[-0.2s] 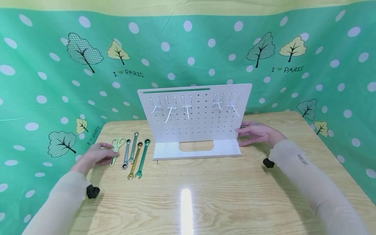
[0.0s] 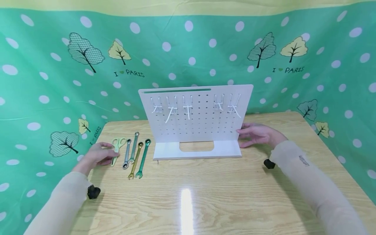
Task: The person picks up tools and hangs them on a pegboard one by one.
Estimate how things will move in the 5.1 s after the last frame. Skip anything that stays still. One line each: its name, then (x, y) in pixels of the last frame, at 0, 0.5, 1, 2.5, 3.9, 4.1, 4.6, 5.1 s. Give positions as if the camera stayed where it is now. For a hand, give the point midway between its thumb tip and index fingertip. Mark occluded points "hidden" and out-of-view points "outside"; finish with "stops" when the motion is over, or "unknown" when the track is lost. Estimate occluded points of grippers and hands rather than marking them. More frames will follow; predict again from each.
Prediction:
light green scissors: (117, 149) (117, 149) (117, 149) (140, 144) (202, 139) (212, 138) (234, 134) (238, 129)
left hand: (112, 151) (113, 152) (111, 152) (136, 151) (201, 145) (212, 145) (233, 138) (237, 135)

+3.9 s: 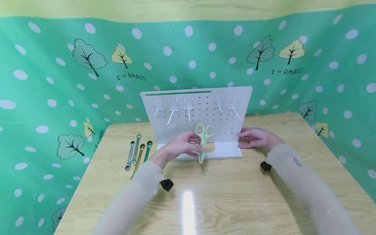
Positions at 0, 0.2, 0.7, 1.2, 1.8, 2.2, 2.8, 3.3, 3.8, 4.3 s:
light green scissors: (203, 140) (213, 139) (234, 134) (239, 130) (233, 123) (232, 120) stops
left hand: (202, 146) (213, 145) (233, 139) (237, 136) (234, 126) (229, 125) (223, 133) (207, 140) (179, 143) (143, 134)

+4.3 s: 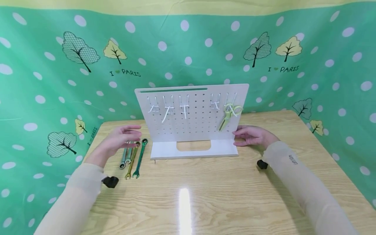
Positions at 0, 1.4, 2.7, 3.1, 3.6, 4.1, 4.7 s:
silver double ring wrench: (125, 155) (125, 155) (126, 156) (126, 156) (122, 155) (127, 157) (145, 159)
left hand: (137, 132) (124, 149) (125, 152) (126, 151) (120, 149) (124, 152) (144, 157)

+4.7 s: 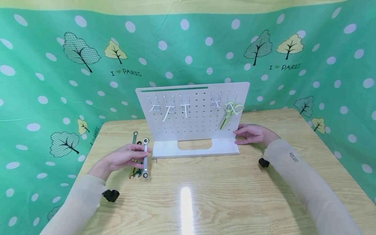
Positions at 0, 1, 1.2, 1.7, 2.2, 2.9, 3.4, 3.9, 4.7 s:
silver double ring wrench: (146, 158) (194, 160) (200, 158) (215, 138) (220, 127) (218, 126) (217, 123) (214, 118) (215, 116)
left hand: (145, 156) (197, 156) (203, 152) (217, 135) (225, 121) (222, 116) (219, 122) (215, 127) (213, 129)

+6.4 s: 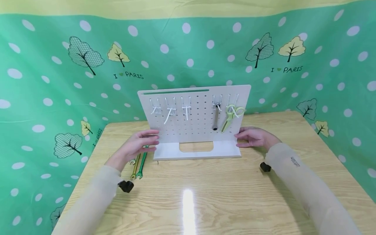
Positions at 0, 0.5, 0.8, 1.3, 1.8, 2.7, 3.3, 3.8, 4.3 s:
silver combination wrench: (132, 159) (132, 159) (132, 159) (132, 159) (132, 148) (128, 153) (127, 153) (133, 157) (150, 162)
left hand: (155, 137) (134, 138) (131, 142) (130, 147) (131, 150) (127, 152) (125, 153) (133, 155) (152, 160)

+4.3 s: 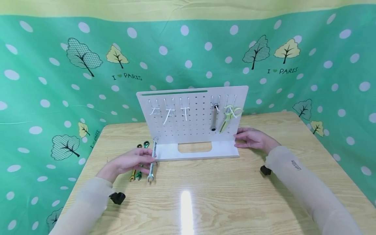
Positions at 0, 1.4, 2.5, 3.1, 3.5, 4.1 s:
silver combination wrench: (153, 159) (181, 147) (186, 136) (187, 130) (186, 127) (187, 123)
left hand: (151, 161) (180, 153) (185, 136) (185, 130) (185, 125) (185, 125)

